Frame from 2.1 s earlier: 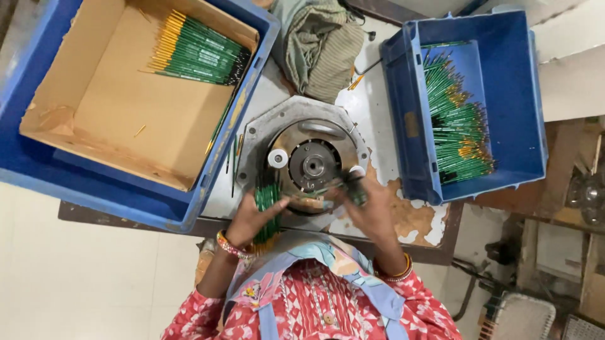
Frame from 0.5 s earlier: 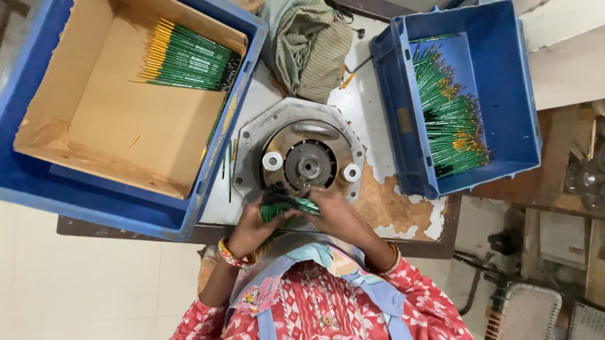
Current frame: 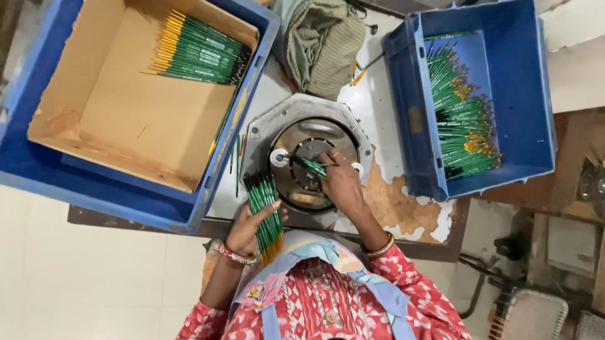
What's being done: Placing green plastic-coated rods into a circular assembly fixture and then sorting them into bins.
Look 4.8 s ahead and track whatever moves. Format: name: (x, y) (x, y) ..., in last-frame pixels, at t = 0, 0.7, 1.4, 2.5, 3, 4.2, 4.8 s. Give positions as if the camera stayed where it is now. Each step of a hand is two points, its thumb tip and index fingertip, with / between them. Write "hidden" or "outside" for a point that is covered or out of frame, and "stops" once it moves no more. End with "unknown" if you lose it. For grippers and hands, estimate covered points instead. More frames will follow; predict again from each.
bundle of green rods: (265, 213) (269, 215) (268, 207) (279, 207) (281, 206) (271, 204) (253, 188)
small bunch of green rods: (311, 166) (312, 169) (331, 171) (333, 177) (331, 179) (435, 157) (470, 129)
left hand: (275, 206)/(275, 200) (279, 204)/(277, 197) (282, 200)/(279, 198) (299, 213)/(295, 200) (304, 214)/(299, 197) (284, 194)/(284, 192) (273, 187)/(268, 164)
right hand: (324, 174)/(321, 160) (329, 182)/(325, 154) (342, 185)/(341, 162) (315, 180)/(315, 170) (318, 180)/(314, 168) (422, 171)/(423, 153) (440, 130)/(434, 116)

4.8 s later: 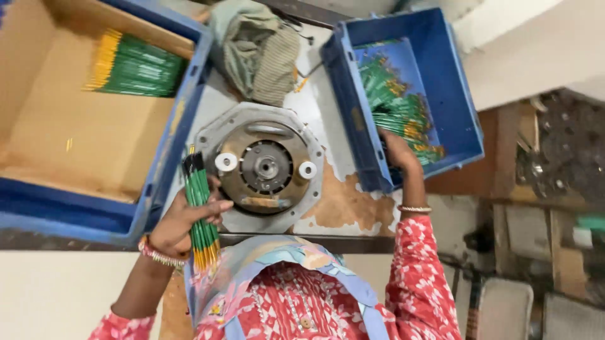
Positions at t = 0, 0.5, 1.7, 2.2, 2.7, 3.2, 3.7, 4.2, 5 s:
bundle of green rods: (200, 210) (104, 91) hidden hidden hidden hidden hidden hidden hidden
small bunch of green rods: (402, 137) (393, 149) (388, 166) (387, 163) (396, 161) (385, 174) stops
large bundle of green rods with yellow tips: (140, 66) (119, 66) (67, 119) (75, 129) (6, 176) (83, 176) (111, 182) (110, 182) (85, 187)
left hand: (221, 206)/(215, 184) (104, 92)/(110, 55) (83, 105)/(35, 75) (81, 119)/(48, 108) outside (25, 145)/(41, 134) (65, 151)/(78, 140) (63, 151)/(82, 149) (42, 166)/(53, 152)
right hand: (381, 142)/(373, 130) (384, 145)/(389, 142) (383, 154)/(387, 155) (383, 150)/(385, 149) (388, 151)/(390, 152) (226, 182)/(217, 171) (152, 196)/(143, 190) (176, 185)/(166, 179) (204, 144)/(184, 146)

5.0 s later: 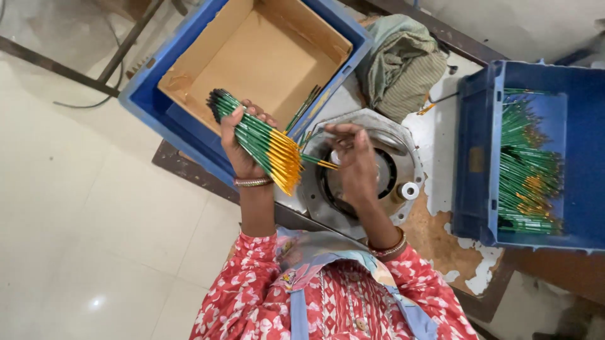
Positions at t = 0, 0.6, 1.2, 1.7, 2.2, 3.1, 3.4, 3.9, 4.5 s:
large bundle of green rods with yellow tips: (258, 140) (339, 223) (334, 233) (328, 220) (304, 223) (306, 228) (318, 223) (306, 227) (311, 216)
small bunch of green rods: hidden hidden hidden (399, 197) (374, 190) (378, 189) (387, 206) (374, 184) (404, 203)
left hand: (241, 114)/(249, 106) (358, 217)/(355, 194) (352, 232)/(354, 212) (346, 214)/(342, 199) (316, 211)/(315, 206) (323, 226)/(320, 212) (335, 226)/(333, 205) (321, 220)/(321, 211) (330, 214)/(329, 196)
right hand: (357, 133)/(337, 130) (353, 169)/(356, 152) (334, 197)/(332, 181) (424, 188)/(422, 189) (374, 191)/(375, 190) (375, 194)/(375, 186) (376, 199)/(372, 194) (376, 197)/(380, 185) (397, 205)/(391, 199)

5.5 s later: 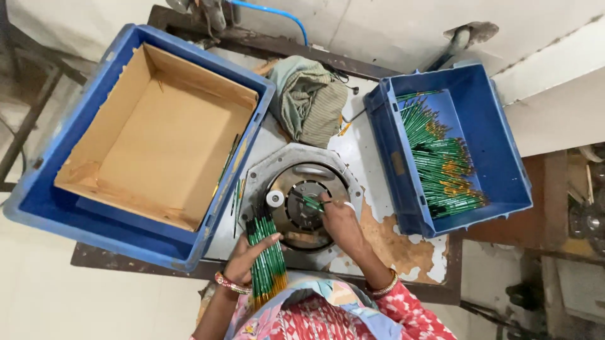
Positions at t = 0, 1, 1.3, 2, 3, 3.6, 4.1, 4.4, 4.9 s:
large bundle of green rods with yellow tips: (267, 261) (261, 267) (273, 243) (268, 254) (272, 247) (272, 252) stops
small bunch of green rods: (311, 202) (310, 210) (299, 230) (323, 217) (314, 224) (322, 212) (311, 200) (321, 212) (311, 204)
left hand: (276, 238)/(274, 228) (269, 249)/(266, 234) (292, 245)/(291, 221) (283, 246)/(280, 229) (290, 245)/(289, 228) (287, 246)/(283, 230) (275, 231)/(273, 225) (286, 243)/(278, 222) (280, 239)/(274, 223)
right hand: (325, 214)/(321, 194) (320, 211)/(316, 199) (300, 241)/(305, 228) (314, 210)/(312, 205) (313, 237)/(315, 228) (312, 209)/(318, 205) (325, 212)/(322, 194) (317, 212)/(316, 201) (323, 214)/(323, 197)

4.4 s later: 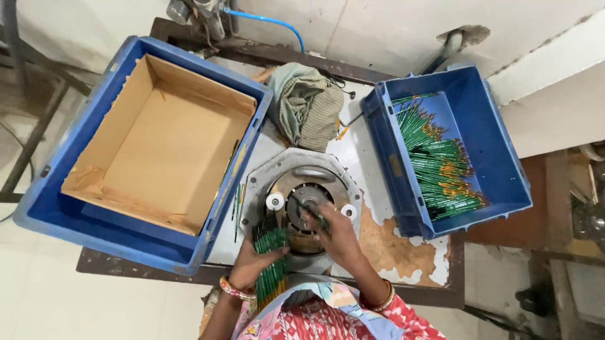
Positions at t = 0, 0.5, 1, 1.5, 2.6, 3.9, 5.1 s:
large bundle of green rods with yellow tips: (270, 261) (267, 259) (274, 249) (268, 265) (278, 253) (267, 266) (278, 247)
small bunch of green rods: (318, 217) (308, 210) (303, 234) (308, 210) (304, 242) (307, 213) (312, 234)
left hand: (284, 250)/(276, 230) (279, 246)/(273, 231) (290, 252)/(291, 235) (276, 250)/(275, 235) (294, 253)/(295, 238) (274, 253)/(273, 244) (291, 253)/(291, 232)
right hand: (313, 217)/(312, 207) (321, 220)/(320, 203) (302, 250)/(311, 238) (321, 215)/(316, 200) (299, 252)/(306, 243) (321, 219)/(315, 205) (301, 245)/(311, 235)

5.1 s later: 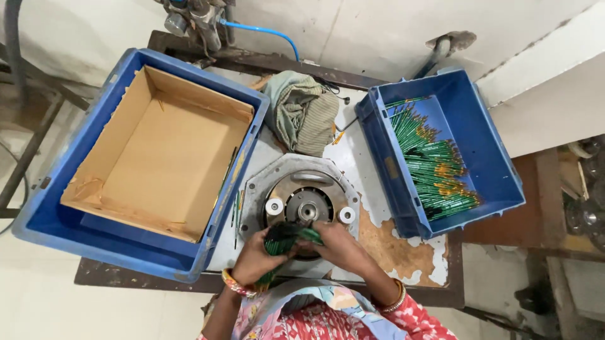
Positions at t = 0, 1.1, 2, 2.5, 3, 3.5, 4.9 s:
large bundle of green rods with yellow tips: (275, 249) (269, 267) (264, 271) (273, 251) (261, 275) (264, 257) (273, 254)
small bunch of green rods: (308, 235) (306, 215) (305, 215) (308, 240) (304, 217) (320, 209) (302, 240)
left hand: (288, 255)/(287, 234) (278, 248)/(274, 237) (270, 249)/(269, 241) (288, 257)/(289, 244) (274, 261)/(271, 249) (281, 247)/(278, 238) (289, 256)/(284, 238)
right hand: (298, 247)/(308, 236) (319, 219)/(317, 209) (317, 225)/(314, 206) (302, 252)/(313, 244) (317, 224)/(313, 212) (322, 219)/(330, 213) (297, 242)/(303, 226)

